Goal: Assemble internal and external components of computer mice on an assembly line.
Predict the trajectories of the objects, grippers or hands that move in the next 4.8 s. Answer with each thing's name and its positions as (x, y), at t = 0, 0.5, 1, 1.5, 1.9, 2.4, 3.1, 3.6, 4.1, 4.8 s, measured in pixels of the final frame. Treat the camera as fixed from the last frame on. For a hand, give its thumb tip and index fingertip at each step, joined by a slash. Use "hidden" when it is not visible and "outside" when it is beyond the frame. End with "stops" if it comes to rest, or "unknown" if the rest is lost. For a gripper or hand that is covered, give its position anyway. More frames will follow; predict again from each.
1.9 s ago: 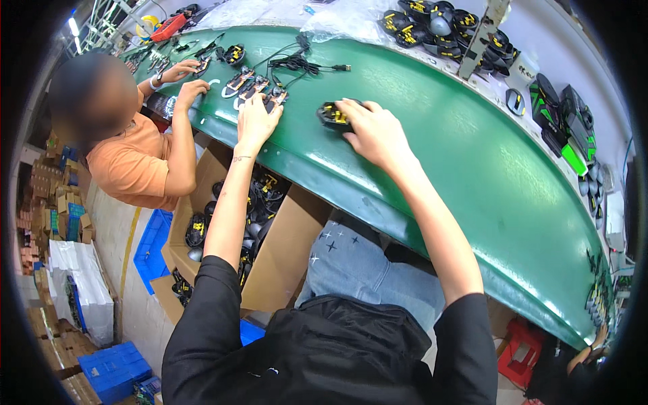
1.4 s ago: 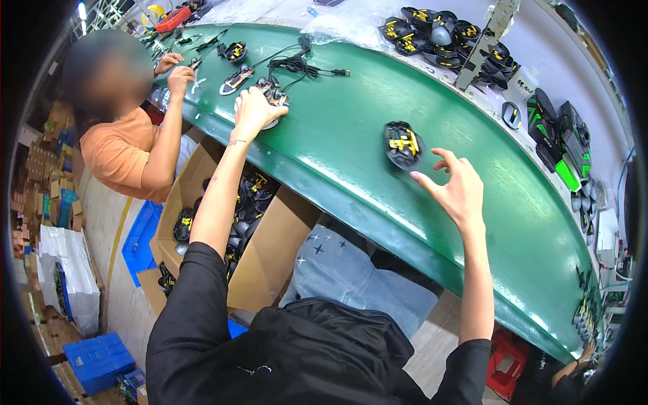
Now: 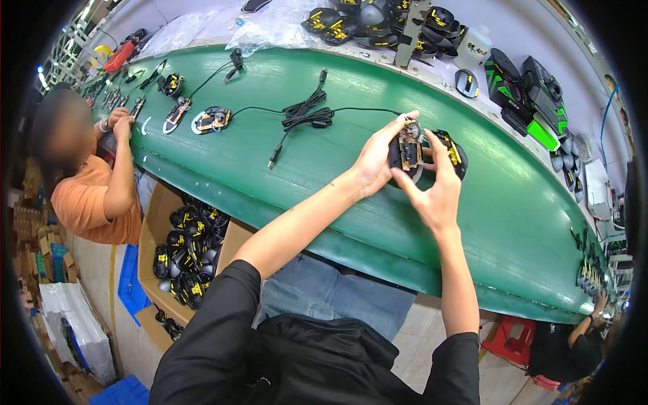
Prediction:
wired mouse base with circuit board: (409, 152) (413, 164) (427, 203) (442, 219) (446, 213) (384, 246) (379, 190) (378, 200) (378, 184) (374, 162)
left hand: (402, 117)/(419, 117) (302, 121)/(305, 112) (285, 102)/(277, 102) (278, 89)/(270, 90) (376, 160)/(364, 180) (394, 204)/(418, 221) (403, 155)/(407, 184) (401, 161)/(402, 189) (386, 141)/(402, 167) (371, 123)/(398, 137)
right hand: (400, 169)/(431, 132) (391, 183)/(425, 139) (412, 229)/(441, 171) (431, 245)/(454, 195) (418, 228)/(463, 192) (432, 218)/(441, 211) (417, 164)/(418, 157) (408, 171)/(414, 167) (413, 150)/(419, 146) (405, 160)/(404, 162)

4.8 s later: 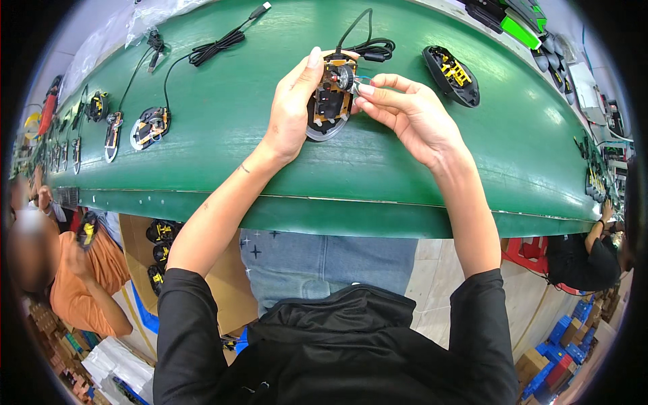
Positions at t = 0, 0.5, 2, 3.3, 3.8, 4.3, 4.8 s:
black and yellow mouse top shell: (452, 76) (452, 76) (317, 77) (274, 88) (263, 98) (328, 74) (533, 167)
wired mouse base with circuit board: (331, 96) (306, 95) (286, 95) (266, 106) (238, 122) (303, 100) (534, 175)
left hand: (310, 50)/(352, 58) (302, 50)/(332, 49) (307, 62)/(321, 45) (277, 69)/(290, 57) (292, 59)/(301, 55) (292, 35)/(325, 53) (234, 84)/(234, 70)
right hand: (369, 83)/(369, 86) (331, 115)/(327, 90) (324, 85)/(339, 40) (307, 118)/(325, 70) (306, 105)/(330, 68) (387, 71)/(385, 59) (545, 157)/(544, 162)

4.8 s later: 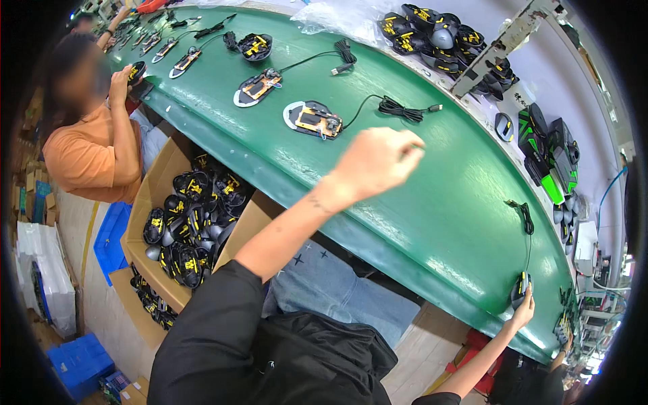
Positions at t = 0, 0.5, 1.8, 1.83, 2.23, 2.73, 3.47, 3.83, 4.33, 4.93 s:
wired mouse base with circuit board: (312, 119) (318, 120) (419, 193) (418, 197) (420, 205) (418, 197) (417, 195) (416, 194) (413, 170) (404, 158)
left hand: (415, 154)/(415, 143) (306, 132)/(323, 89) (442, 151)/(444, 182) (443, 158)/(443, 190) (449, 176)/(441, 205) (439, 167)/(440, 195) (441, 163)/(439, 192) (437, 161)/(440, 185) (424, 131)/(440, 152) (416, 137)/(425, 141)
right hand: (531, 286)/(528, 291) (524, 251)/(535, 245) (453, 172)/(454, 161) (451, 175)/(451, 162) (449, 189)/(451, 182) (447, 176)/(446, 169) (445, 177)/(453, 178) (443, 169)/(449, 162) (440, 168)/(447, 164) (403, 179)/(410, 158)

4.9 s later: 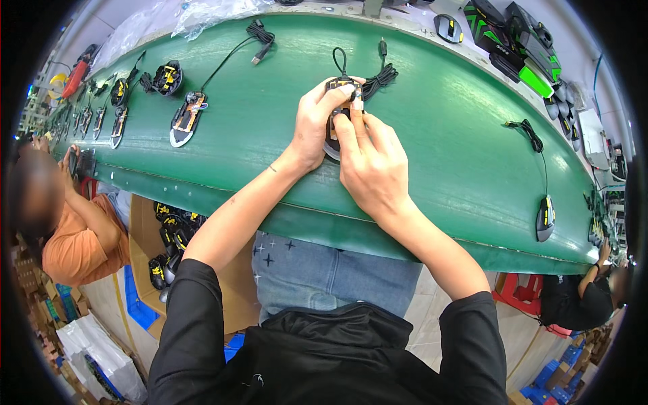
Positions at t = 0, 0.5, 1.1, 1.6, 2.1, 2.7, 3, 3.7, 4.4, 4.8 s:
wired mouse base with circuit board: (342, 116) (334, 109) (341, 105) (340, 105) (338, 102) (332, 102) (327, 104) (327, 103) (319, 95) (323, 96)
black and yellow mouse top shell: (449, 28) (449, 28) (449, 28) (449, 28) (449, 28) (449, 28) (449, 28) (449, 28) (430, 19) (432, 16)
left hand: (344, 87)/(361, 86) (339, 81)/(344, 80) (344, 81)/(352, 78) (342, 84)/(352, 76) (315, 68)/(354, 69) (309, 66)/(347, 67) (324, 76)/(346, 74) (335, 85)/(341, 73) (323, 73)/(338, 66) (328, 74)/(344, 68)
right hand: (351, 139)/(345, 114) (357, 131)/(349, 106) (359, 108)/(359, 102) (361, 102)/(354, 99) (363, 97)/(356, 95) (362, 96)/(351, 93) (354, 101)/(346, 97) (361, 91)/(354, 96) (426, 35)/(442, 18) (423, 20)/(444, 13)

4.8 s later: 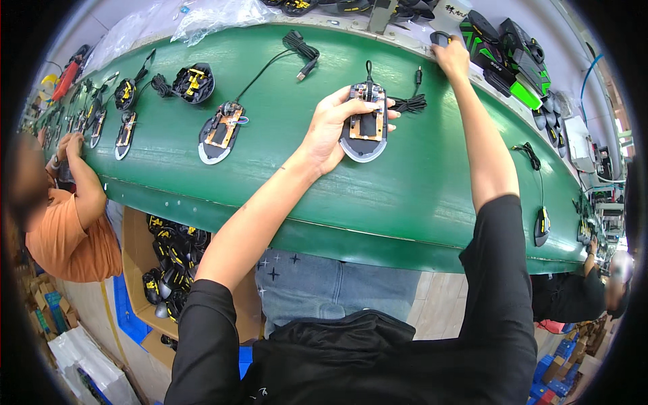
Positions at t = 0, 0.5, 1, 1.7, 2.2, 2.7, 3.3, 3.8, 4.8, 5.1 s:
wired mouse base with circuit board: (364, 122) (370, 122) (365, 128) (330, 130) (337, 138) (340, 126) (329, 122) (332, 126) (499, 205) (499, 205)
black and yellow mouse top shell: (442, 40) (445, 169) (436, 147) (342, 121) (345, 124) (341, 133) (330, 128) (335, 118) (498, 198) (498, 198)
wired mouse base with circuit board: (221, 132) (221, 132) (221, 132) (221, 132) (221, 132) (221, 132) (221, 132) (221, 132) (218, 130) (260, 138)
left hand: (374, 102)/(384, 95) (365, 103)/(377, 96) (364, 106)/(371, 99) (345, 92)/(360, 91) (344, 100)/(352, 91) (346, 122)/(356, 102) (339, 110)/(349, 96) (318, 96)/(336, 90) (222, 122)/(199, 113) (267, 131)/(248, 132)
right hand: (434, 44)/(452, 38) (468, 191)/(462, 137) (419, 144)/(452, 122) (333, 139)/(363, 90) (353, 129)/(369, 94) (361, 134)/(367, 109) (340, 130)/(355, 99) (337, 145)/(357, 107) (513, 173)/(525, 173) (319, 114)/(327, 111)

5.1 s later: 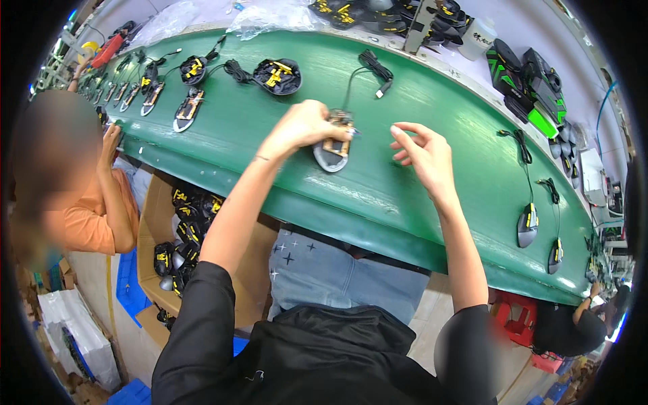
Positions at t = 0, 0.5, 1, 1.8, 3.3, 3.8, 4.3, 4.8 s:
wired mouse base with circuit board: (335, 141) (398, 140) (381, 127) (383, 120) (386, 121) (382, 125) (394, 134) (399, 136)
black and yellow mouse top shell: (277, 76) (277, 76) (277, 76) (277, 76) (460, 174) (391, 121) (395, 125) (402, 129)
left hand: (342, 136)/(321, 132) (414, 139)/(414, 122) (387, 107)/(396, 103) (391, 104)/(391, 98) (394, 109)/(400, 102) (385, 94)/(403, 100) (390, 110)/(391, 103) (391, 107)/(395, 104)
right hand: (395, 130)/(397, 128) (427, 132)/(438, 128) (387, 154)/(389, 125) (411, 132)/(408, 123) (452, 174)/(470, 152) (374, 132)/(395, 100) (384, 146)/(408, 120) (388, 148)/(411, 122)

